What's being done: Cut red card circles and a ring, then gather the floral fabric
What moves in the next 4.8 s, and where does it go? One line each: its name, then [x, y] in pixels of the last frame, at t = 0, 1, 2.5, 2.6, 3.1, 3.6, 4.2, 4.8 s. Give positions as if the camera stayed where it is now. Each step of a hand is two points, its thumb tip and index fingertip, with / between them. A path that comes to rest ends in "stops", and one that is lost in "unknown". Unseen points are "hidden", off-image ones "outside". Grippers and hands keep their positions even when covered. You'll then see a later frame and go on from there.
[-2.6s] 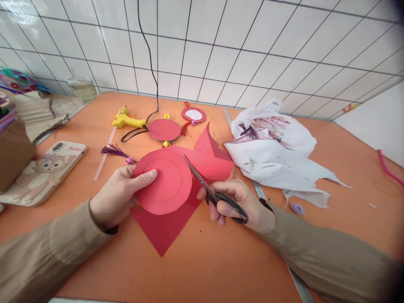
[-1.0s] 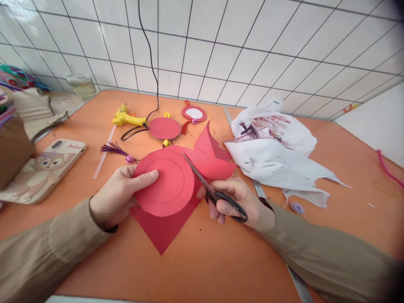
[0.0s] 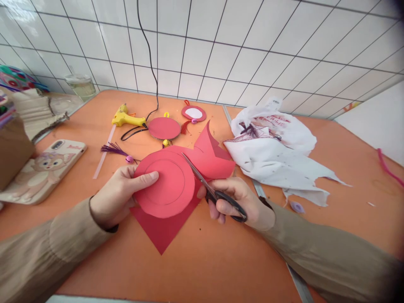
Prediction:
red card circle: [164, 183] [164, 183] [158, 175] [157, 174] [162, 179] stops
left hand: [164, 175]/[163, 181] [164, 175]/[164, 179] [158, 167]/[157, 168] [157, 165]/[156, 167] [160, 168]/[162, 173] stops

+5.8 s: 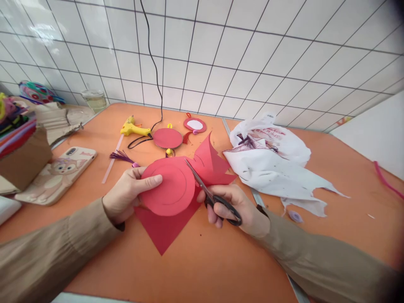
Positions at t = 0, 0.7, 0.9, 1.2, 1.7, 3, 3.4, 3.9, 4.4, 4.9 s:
left hand: [166, 178]/[166, 179] [168, 181]/[168, 185] [169, 184]/[170, 187] [169, 185]/[169, 186] [168, 185]/[168, 186] [168, 183]/[169, 185] [163, 175]/[166, 180] stops

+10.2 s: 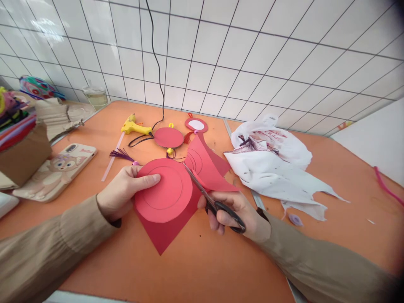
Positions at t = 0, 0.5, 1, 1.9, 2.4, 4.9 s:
black-handled scissors: [214, 203] [213, 204] [213, 204] [211, 204] [210, 205] [267, 131]
red card circle: [163, 190] [164, 193] [164, 193] [162, 193] [159, 194] [172, 105]
red card sheet with cutouts: [168, 229] [168, 229] [168, 229] [168, 229] [168, 229] [219, 143]
left hand: [165, 177]/[166, 180] [166, 179]/[167, 183] [165, 179]/[168, 182] [164, 180]/[165, 184] [162, 180]/[162, 183] [162, 95]/[162, 106]
right hand: [216, 215]/[200, 210] [216, 216]/[202, 211] [215, 218]/[200, 212] [214, 217]/[198, 212] [212, 218]/[206, 216] [262, 138]/[259, 131]

